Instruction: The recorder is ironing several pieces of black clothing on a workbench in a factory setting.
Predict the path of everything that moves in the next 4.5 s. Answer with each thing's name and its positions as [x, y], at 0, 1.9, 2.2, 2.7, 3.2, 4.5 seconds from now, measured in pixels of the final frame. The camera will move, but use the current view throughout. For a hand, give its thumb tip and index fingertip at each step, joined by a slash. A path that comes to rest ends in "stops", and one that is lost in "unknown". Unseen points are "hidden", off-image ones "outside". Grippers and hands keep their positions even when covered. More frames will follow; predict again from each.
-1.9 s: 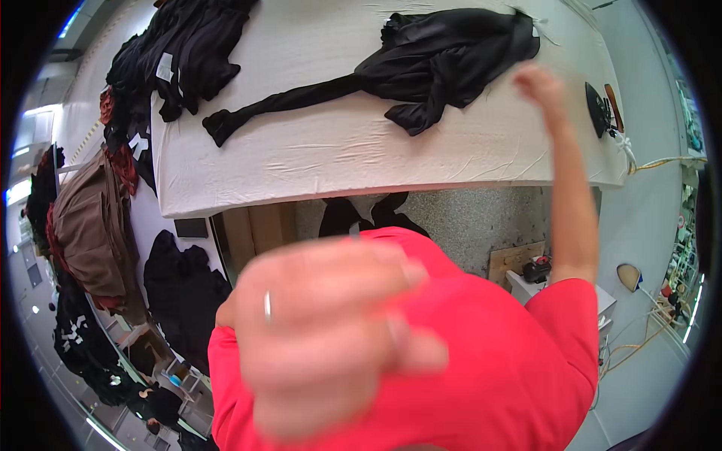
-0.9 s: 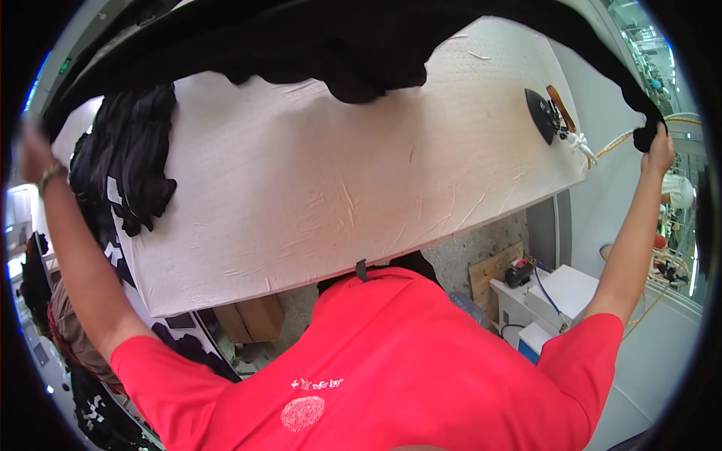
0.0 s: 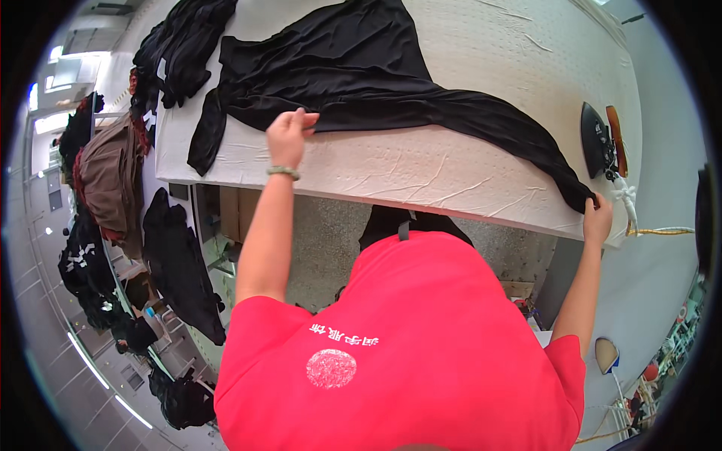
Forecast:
black long-sleeved top: [333, 68] outside [318, 46] [305, 61] [324, 59] [371, 73]
left hand: [296, 106]/[304, 112] outside [257, 138]/[268, 144] [257, 142]/[269, 158] [280, 129]/[288, 134] [269, 149]/[272, 155]
right hand: [590, 198]/[593, 193] [637, 110]/[636, 100] [549, 181]/[550, 171] [554, 161]/[547, 161] [542, 167]/[535, 169] [556, 186]/[554, 169]

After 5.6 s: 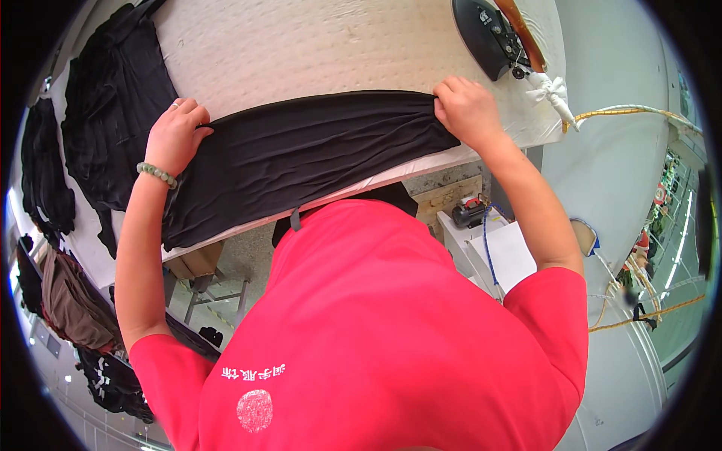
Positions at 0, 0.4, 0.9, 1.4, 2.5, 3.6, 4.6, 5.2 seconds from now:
black long-sleeved top: [141, 113] [138, 121] [132, 127] [140, 134] [171, 166] [211, 167] [169, 150] [147, 127]
steam iron with wooden handle: [494, 36] [494, 36] [494, 36] [494, 36] [383, 34] [277, 83] outside outside
left hand: [204, 129]/[202, 121] [205, 116]/[199, 116] [203, 104]/[198, 106] [409, 117]/[419, 90] [447, 106]/[444, 78] [201, 104]/[195, 104] [162, 235]/[169, 237] [127, 190]/[138, 199]
right hand: [438, 98]/[440, 95] [443, 76]/[448, 75] [444, 65]/[449, 65] [443, 64]/[449, 65] [402, 23]/[378, 0] [274, 76]/[283, 53] [445, 74]/[475, 58] [489, 7]/[507, 17]

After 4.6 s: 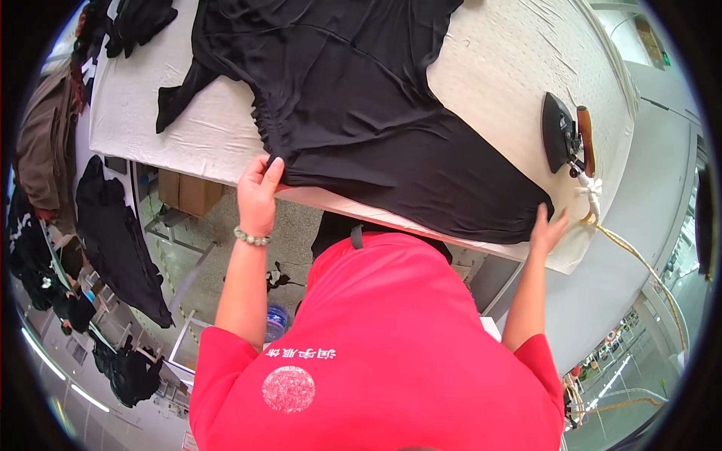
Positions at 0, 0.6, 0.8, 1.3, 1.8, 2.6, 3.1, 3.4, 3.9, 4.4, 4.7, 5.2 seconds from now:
black long-sleeved top: [344, 90] [371, 55] [374, 93] [376, 102] [375, 118] [379, 109] [406, 103] [424, 74] [404, 54] [414, 56] [423, 56] [429, 59]
steam iron with wooden handle: [564, 134] [564, 134] [564, 134] [559, 132] [456, 141] [400, 172] [556, 152] [566, 183] [486, 103] [527, 144] [575, 136] [575, 136]
left hand: [277, 161]/[281, 168] [284, 81]/[274, 99] [311, 163]/[308, 176] [322, 162]/[322, 168] [320, 180]/[330, 173] [322, 188]/[327, 182] [356, 134]/[355, 134] [462, 25]/[451, 14] [452, 9]/[437, 10] outside/[457, 2] outside outside
right hand: [547, 204]/[565, 205] [596, 187]/[596, 195] [557, 218]/[560, 224] [571, 139]/[588, 131] [465, 142]/[479, 129] [417, 185]/[424, 165] [566, 150]/[571, 158] [573, 183]/[576, 192] [509, 117]/[512, 92] [544, 142]/[551, 133] [566, 115]/[580, 104] [448, 152]/[449, 147]

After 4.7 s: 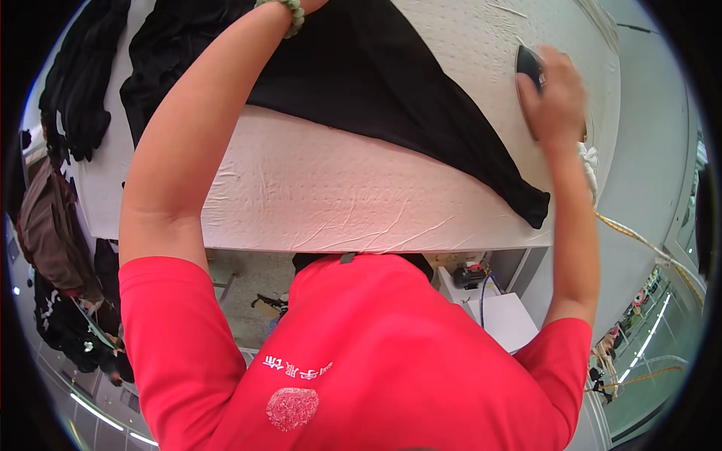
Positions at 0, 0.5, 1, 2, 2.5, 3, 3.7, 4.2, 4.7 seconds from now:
black long-sleeved top: [338, 62] [342, 65] [285, 101] [315, 127] [302, 161] [301, 143] [316, 88] [327, 87] [336, 103]
left hand: outside outside [305, 230]/[302, 239] [249, 233]/[233, 233] [187, 244]/[194, 238] [162, 195]/[156, 191] [147, 28]/[147, 21] [229, 156]/[222, 155] [161, 207]/[175, 201]
right hand: [518, 74]/[532, 55] [386, 162]/[385, 158] [517, 188]/[528, 173] [539, 221]/[542, 208] [507, 190]/[511, 186] [426, 88]/[438, 56] outside [498, 192]/[514, 181] [536, 224]/[538, 233]

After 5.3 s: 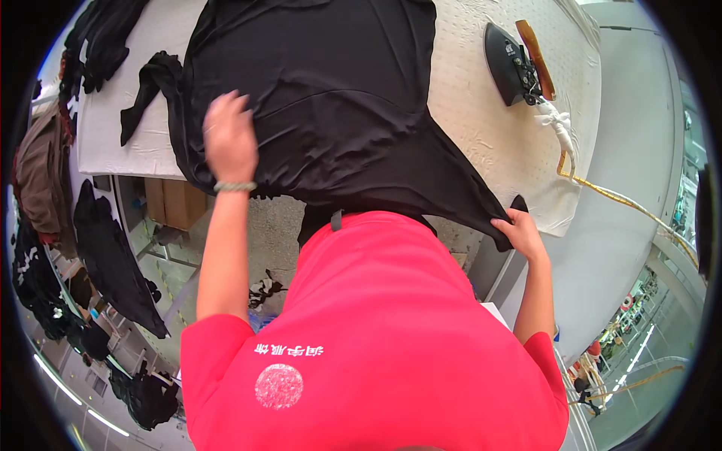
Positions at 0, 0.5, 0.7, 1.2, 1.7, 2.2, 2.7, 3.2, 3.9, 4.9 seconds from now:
black long-sleeved top: [322, 90] [330, 93] [308, 71] [314, 102] [308, 115] [232, 116] [259, 73] [219, 121] [235, 68] [348, 68]
steam iron with wooden handle: [514, 64] [514, 64] [514, 64] [511, 62] [410, 92] [284, 114] [209, 144] [337, 90] [203, 129] [537, 120]
left hand: [245, 114]/[238, 101] [354, 23]/[356, 10] [399, 92]/[411, 69] [216, 107]/[186, 106] [172, 160]/[183, 158] [145, 175]/[154, 163] [148, 173]/[157, 171] [99, 199]/[120, 170] [91, 188]/[110, 163] [346, 154]/[332, 133]
right hand: [495, 223]/[501, 227] [450, 148]/[461, 141] [430, 129]/[441, 127] [523, 63]/[543, 55] [428, 81]/[438, 65] [298, 116]/[290, 92] [220, 154]/[216, 131] [345, 90]/[359, 66] [207, 153]/[214, 128] [546, 106]/[560, 110]

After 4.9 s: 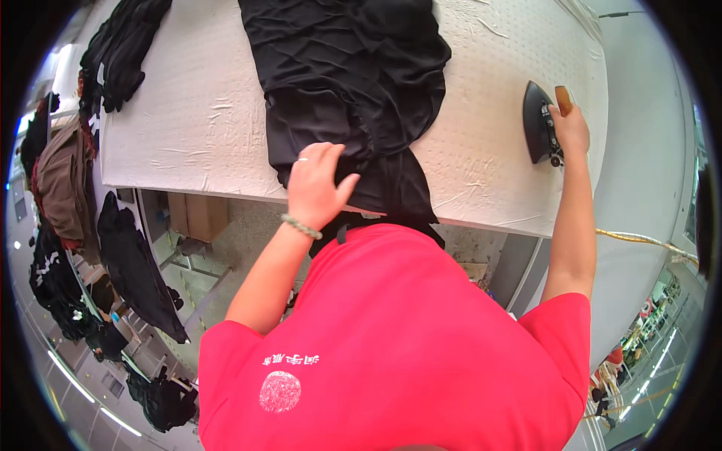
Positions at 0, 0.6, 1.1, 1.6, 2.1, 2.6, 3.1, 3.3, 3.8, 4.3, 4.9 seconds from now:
black long-sleeved top: [350, 85] [343, 117] [333, 105] hidden [227, 38] [236, 81] outside [281, 50] [254, 78] [252, 87] [253, 90]
left hand: [349, 168]/[335, 148] [269, 334]/[276, 314] [110, 190]/[124, 161] unknown
right hand: [552, 106]/[566, 110] [411, 31]/outside [539, 96]/[540, 91] [592, 73]/[590, 57] [484, 112]/[486, 113] [553, 136]/[551, 128] [592, 112]/[587, 102] [539, 138]/[544, 130] [504, 172]/[499, 167] [497, 180]/[490, 176] [502, 176]/[496, 170]

